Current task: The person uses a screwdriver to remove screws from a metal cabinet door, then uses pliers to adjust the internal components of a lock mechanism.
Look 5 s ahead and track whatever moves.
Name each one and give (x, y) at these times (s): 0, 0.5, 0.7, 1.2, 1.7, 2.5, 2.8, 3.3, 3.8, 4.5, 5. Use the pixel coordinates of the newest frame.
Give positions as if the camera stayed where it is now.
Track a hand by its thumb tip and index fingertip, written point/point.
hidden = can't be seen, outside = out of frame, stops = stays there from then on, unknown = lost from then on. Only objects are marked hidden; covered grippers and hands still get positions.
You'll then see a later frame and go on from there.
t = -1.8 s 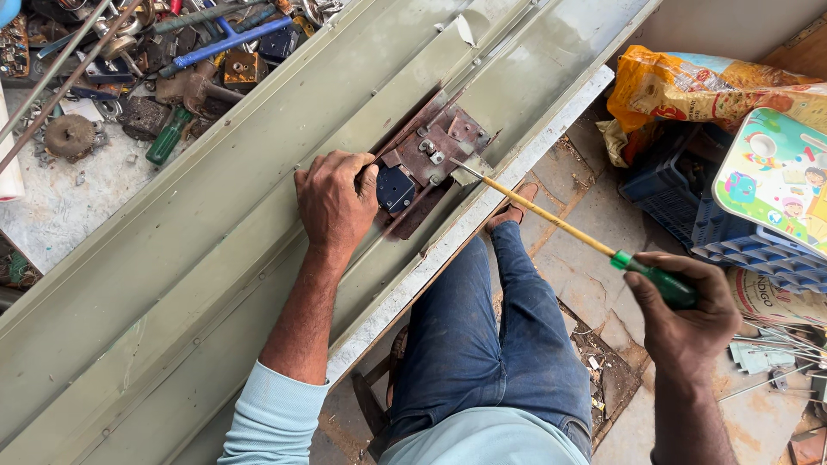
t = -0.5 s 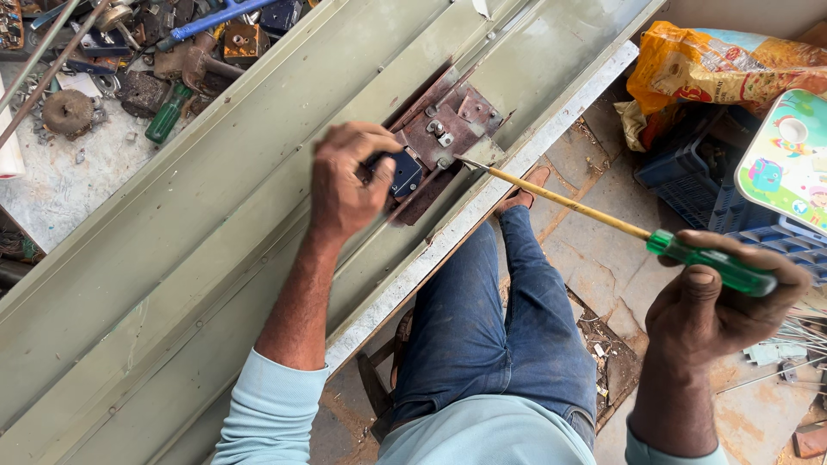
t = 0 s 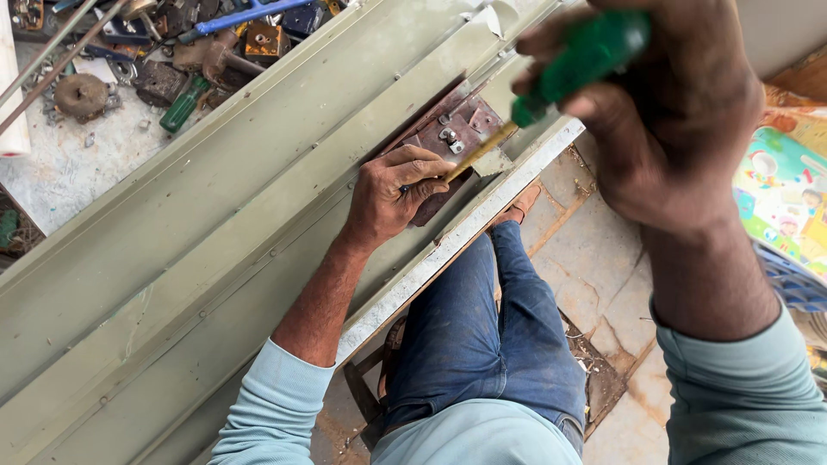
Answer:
green-handled screwdriver with yellow shaft: (513, 125) (471, 91) (474, 89) (459, 87) (420, 132) (508, 26) (470, 73) (460, 100) (472, 102) (457, 97) (447, 90)
left hand: (451, 184)/(453, 161) (441, 169)/(439, 154) (440, 170)/(439, 156) (439, 168)/(438, 152) (444, 180)/(442, 161) (448, 169)/(435, 162) (448, 176)/(436, 163) (448, 179)/(446, 156) (443, 181)/(442, 164) (438, 173)/(436, 150) (434, 167)/(442, 143)
right hand: (574, 103)/(614, 27) (522, 55)/(537, 16) (525, 49)/(542, 11) (499, 41)/(518, 9) (548, 33)/(497, 69) (530, 50)/(486, 9) (527, 47)/(449, 46) (467, 136)/(436, 112) (466, 148)/(444, 134) (462, 132)/(440, 123) (450, 125)/(432, 130)

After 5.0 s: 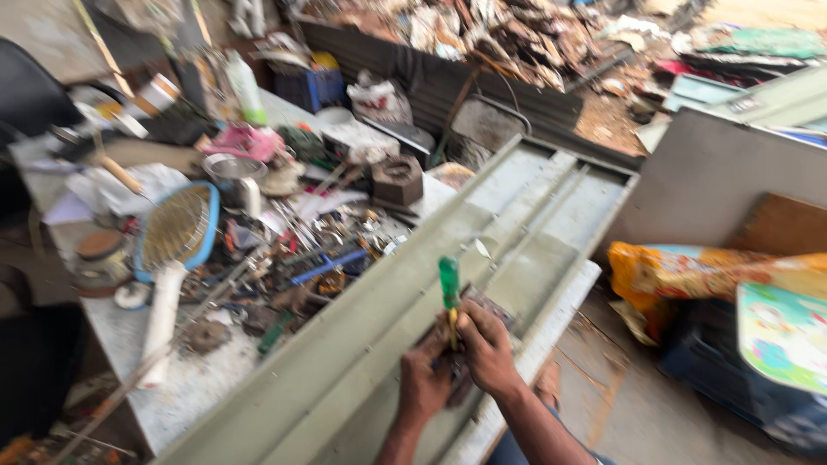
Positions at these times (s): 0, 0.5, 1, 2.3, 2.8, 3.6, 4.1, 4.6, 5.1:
green-handled screwdriver with yellow shaft: (451, 294) (441, 312) (302, 326) (394, 282) (448, 280) (477, 282) (446, 284) (436, 293) (427, 300)
left hand: (454, 349)/(456, 330) (454, 360)/(453, 337) (396, 333)/(393, 330) (414, 331)/(412, 318) (438, 344)/(410, 318) (413, 347)/(384, 332) (429, 341)/(425, 327) stops
right hand: (458, 317)/(447, 322) (455, 326)/(443, 328) (466, 350)/(461, 342) (399, 292)/(410, 227) (441, 265)/(483, 199) (484, 258)/(529, 204) (449, 260)/(472, 234) (433, 270)/(478, 219) (425, 280)/(452, 245)

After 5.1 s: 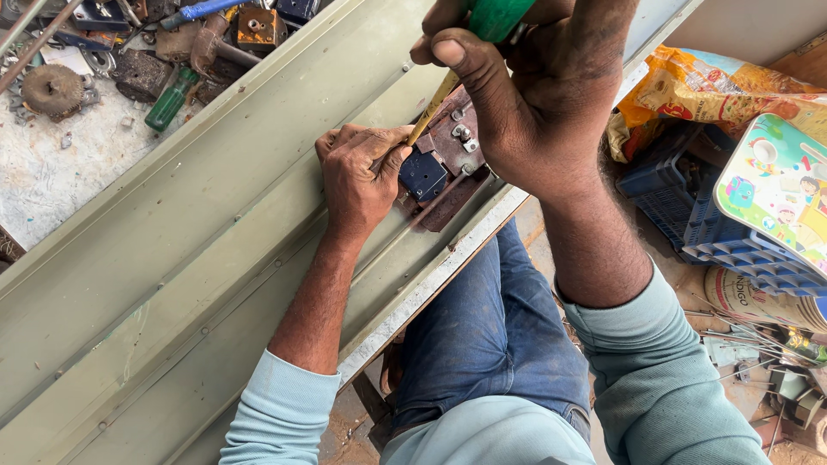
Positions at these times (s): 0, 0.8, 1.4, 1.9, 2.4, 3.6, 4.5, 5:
green-handled screwdriver with yellow shaft: (451, 80) (436, 83) (428, 74) (426, 77) (425, 65) (447, 102) (439, 149) (420, 79)
left hand: (414, 144)/(413, 131) (415, 147)/(409, 134) (412, 145)/(406, 133) (414, 144)/(406, 133) (419, 140)/(407, 130) (408, 126)/(416, 122) (401, 121)/(398, 114) (401, 123)/(404, 106)
right hand: (450, 37)/outside (435, 38)/(496, 3) outside/(497, 1) outside/(485, 14) outside outside outside outside/(385, 14)

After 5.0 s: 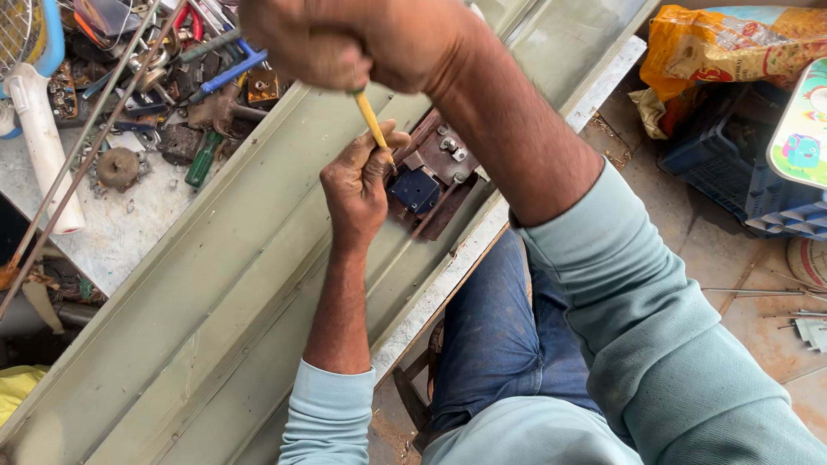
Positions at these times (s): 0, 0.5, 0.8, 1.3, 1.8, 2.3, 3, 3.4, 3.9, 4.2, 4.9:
green-handled screwdriver with yellow shaft: (364, 106) (395, 132) (356, 50) (329, 14) (343, 76) (318, 98) (168, 146) (154, 167) (223, 91) (239, 80) (227, 90)
dark blue square lock: (415, 189) (415, 189) (415, 189) (415, 189) (415, 189) (415, 189) (415, 189) (415, 189) (415, 189) (407, 192) (416, 210)
left hand: (388, 141)/(390, 126) (398, 144)/(387, 148) (401, 146)/(376, 130) (399, 148)/(388, 138) (401, 151)/(387, 141) (405, 145)/(384, 132) (297, 150)/(311, 144) (271, 159)/(293, 150) (296, 150)/(316, 150) (301, 149)/(322, 150) (292, 151)/(314, 153)
right hand: (278, 1)/(328, 62) outside (278, 47)/(307, 7) (343, 52)/(335, 1) (357, 113)/(357, 78) (347, 135)/(346, 108) (393, 174)/(397, 143) (397, 128)/(397, 126) (408, 161)/(419, 132) (403, 219)/(429, 165) (412, 237)/(451, 207)

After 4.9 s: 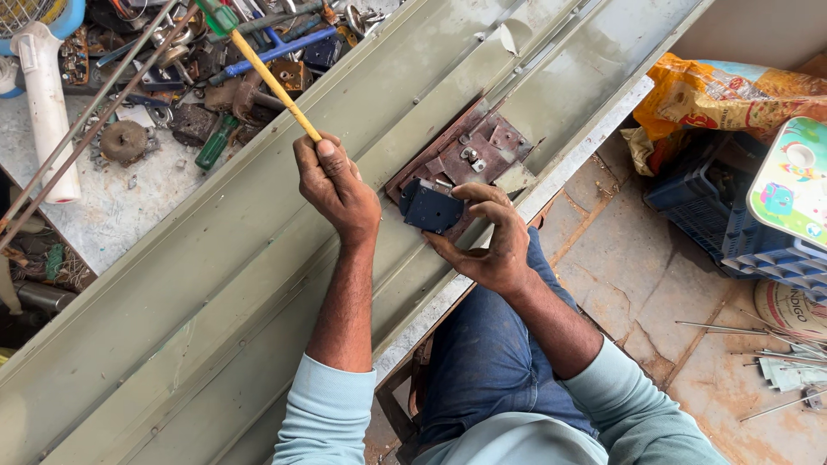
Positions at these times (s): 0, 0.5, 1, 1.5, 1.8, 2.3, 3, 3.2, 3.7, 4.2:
green-handled screwdriver with yellow shaft: (264, 72) (240, 64) (326, 55) (502, 168) (498, 149) (392, 125) (379, 118) (369, 114) (310, 106) (310, 106)
dark blue square lock: (432, 208) (347, 31) (314, 47) stops
left hand: (321, 138)/(338, 143) (314, 139)/(331, 148) (359, 130)/(364, 142) (447, 173)/(443, 162) (432, 166)/(424, 155) (359, 155)/(354, 148) (353, 155)/(343, 141) (357, 158)/(344, 137) (437, 303)/(413, 281) (425, 296)/(410, 279)
right hand: (427, 233)/(470, 204) (363, 62)/outside (448, 104)/(468, 62) (537, 193)/(548, 152) (576, 198)/(636, 166) (505, 237)/(537, 198) (520, 279)/(547, 247) (518, 291)/(545, 258) (506, 296)/(521, 262) (502, 293)/(518, 257)

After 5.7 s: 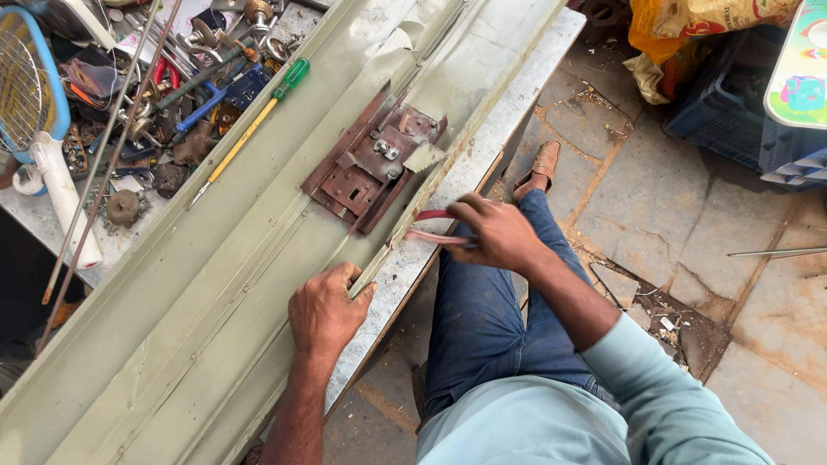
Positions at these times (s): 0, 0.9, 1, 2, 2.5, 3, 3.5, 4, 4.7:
red-handled pliers: (437, 227) (558, 222) (545, 210) (398, 106) (394, 115) (374, 123) (348, 123) (341, 115) (355, 115)
left hand: (373, 287)/(354, 277) (378, 300)/(358, 288) (380, 301)/(359, 286) (391, 131)/(381, 108) (395, 147)/(386, 111) (402, 152)/(395, 107) (401, 154)/(389, 114) (387, 136)/(385, 121) (400, 146)/(378, 141)
right hand: (452, 248)/(450, 206) (583, 170)/(567, 154) (565, 168)/(563, 142) (393, 129)/(397, 58) (376, 129)/(434, 59) (355, 128)/(400, 51) (366, 127)/(346, 61) (365, 107)/(321, 64) (382, 74)/(343, 95)

